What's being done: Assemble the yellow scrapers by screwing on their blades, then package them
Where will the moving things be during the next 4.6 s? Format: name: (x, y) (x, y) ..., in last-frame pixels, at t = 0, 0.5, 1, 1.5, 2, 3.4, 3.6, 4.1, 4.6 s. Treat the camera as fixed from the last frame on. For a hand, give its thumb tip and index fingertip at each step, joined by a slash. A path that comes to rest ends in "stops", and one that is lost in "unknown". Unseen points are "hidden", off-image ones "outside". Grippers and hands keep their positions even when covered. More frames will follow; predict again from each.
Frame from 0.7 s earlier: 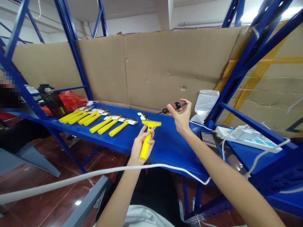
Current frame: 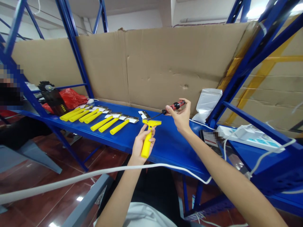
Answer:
yellow scraper: (149, 136) (148, 136) (148, 136) (148, 135) (149, 136) (152, 137) (152, 137) (153, 137) (160, 136)
red and black screwdriver: (169, 109) (169, 109) (168, 110) (169, 109) (169, 109) (157, 105) (153, 104) (154, 108) (166, 105)
left hand: (150, 131)/(146, 123) (151, 131)/(146, 123) (150, 131)/(146, 123) (150, 131)/(145, 123) (152, 131)/(145, 123) (155, 132)/(151, 123) (155, 132)/(151, 122) (155, 134)/(152, 122) (163, 132)/(158, 122)
right hand: (166, 107)/(180, 100) (165, 107)/(179, 100) (164, 108)/(179, 100) (165, 107)/(180, 99) (165, 108)/(180, 97) (155, 109)/(160, 90) (150, 110)/(152, 89) (155, 115)/(154, 104) (160, 103)/(169, 101)

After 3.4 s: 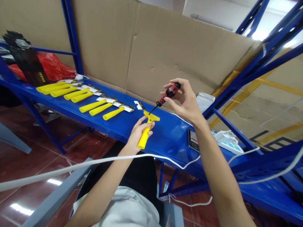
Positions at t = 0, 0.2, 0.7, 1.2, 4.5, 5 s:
yellow scraper: (147, 129) (147, 129) (148, 129) (155, 129) (158, 134) (158, 133)
red and black screwdriver: (163, 99) (160, 97) (164, 101) (174, 101) (183, 103) (183, 104)
left hand: (152, 125)/(147, 115) (152, 125)/(148, 114) (152, 126)/(149, 114) (159, 125)/(155, 115) (163, 130)/(160, 118) (163, 130)/(160, 118)
right hand: (161, 102)/(169, 83) (156, 102)/(162, 81) (164, 108)/(165, 97) (169, 97)/(176, 97) (183, 102)/(187, 98) (182, 104)/(186, 98)

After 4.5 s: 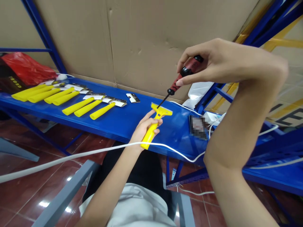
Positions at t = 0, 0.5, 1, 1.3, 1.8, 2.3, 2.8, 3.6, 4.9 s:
red and black screwdriver: (177, 84) (177, 86) (175, 86) (176, 86) (175, 86) (174, 86) (172, 87) stops
right hand: (175, 83)/(181, 77) (175, 86)/(179, 77) (175, 87)/(177, 78) (174, 85)/(179, 78) (176, 88)/(177, 76) (175, 88)/(177, 77) (171, 88)/(177, 80) (168, 92)/(169, 82) (167, 91)/(175, 83)

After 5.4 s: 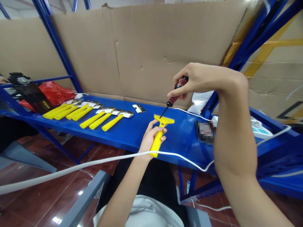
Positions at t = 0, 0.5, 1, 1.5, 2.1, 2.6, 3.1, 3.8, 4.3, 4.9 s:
yellow scraper: (160, 134) (159, 134) (158, 135) (158, 135) (159, 135) (159, 134) (152, 132) (114, 144) (122, 142) (143, 130)
red and black screwdriver: (173, 98) (175, 99) (177, 103) (178, 104) (179, 104) (180, 103) (195, 112) (212, 121) (213, 124) (218, 124)
left hand: (164, 128)/(158, 119) (165, 128)/(160, 119) (167, 128)/(161, 119) (167, 128)/(161, 119) (167, 128)/(161, 119) (167, 128)/(161, 119) (162, 125)/(155, 115) (139, 138)/(136, 122) (144, 134)/(141, 122) (156, 121)/(151, 111)
right hand: (167, 98)/(177, 96) (175, 103)/(178, 97) (172, 106)/(183, 99) (173, 105)/(184, 101) (174, 105)/(183, 103) (175, 102)/(180, 101) unknown

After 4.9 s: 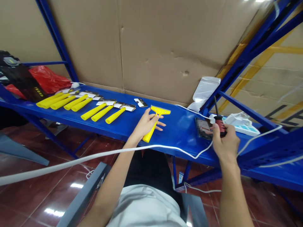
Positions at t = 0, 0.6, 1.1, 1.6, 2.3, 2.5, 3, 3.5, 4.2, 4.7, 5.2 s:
red and black screwdriver: (219, 121) (217, 121) (214, 120) (214, 121) (211, 121) (211, 122) (209, 121) (216, 120) (214, 120) (213, 120) (211, 121)
black and white packaging card: (141, 102) (141, 102) (144, 104) (148, 106) (152, 100) (153, 101) (154, 114) (150, 132) (146, 144) (148, 139) (151, 140)
left hand: (162, 115)/(156, 105) (162, 121)/(160, 111) (150, 108)/(148, 103) (147, 109)/(147, 108) (154, 109)/(154, 101) (156, 110)/(154, 103) (154, 121)/(152, 116) (153, 144)/(149, 135) (153, 160)/(149, 153) (150, 148)/(150, 143) (147, 146)/(152, 148)
right hand: (214, 124)/(217, 126) (212, 126)/(217, 127) (209, 126)/(215, 128) (210, 127)/(214, 127) (207, 127)/(212, 129) (207, 127)/(212, 129) (206, 127)/(211, 128) (211, 126)/(215, 127) (210, 127)/(214, 127) stops

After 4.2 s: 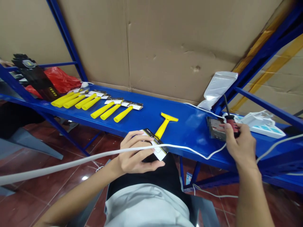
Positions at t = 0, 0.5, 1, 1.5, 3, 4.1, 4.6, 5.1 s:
yellow scraper: (164, 125) (164, 125) (164, 125) (164, 125) (173, 122) (185, 111) (214, 83) (204, 90)
red and black screwdriver: (230, 120) (228, 120) (226, 120) (233, 120) (171, 108) (200, 89) (246, 81) (233, 81)
black and white packaging card: (155, 144) (157, 139) (160, 139) (170, 126) (170, 139) (166, 132) (165, 132) (165, 129)
left hand: (163, 161)/(159, 153) (158, 148)/(159, 143) (156, 146)/(162, 148) (163, 142)/(172, 142) (167, 142)/(166, 130) (163, 136)/(166, 126) (163, 138)/(164, 124) (158, 131)/(161, 126)
right hand: (225, 127)/(230, 127) (222, 127)/(228, 128) (222, 127)/(229, 128) (227, 127)/(230, 126) (169, 118)/(172, 115) (188, 102)/(196, 98) (224, 81)/(231, 85) (210, 86)/(218, 87)

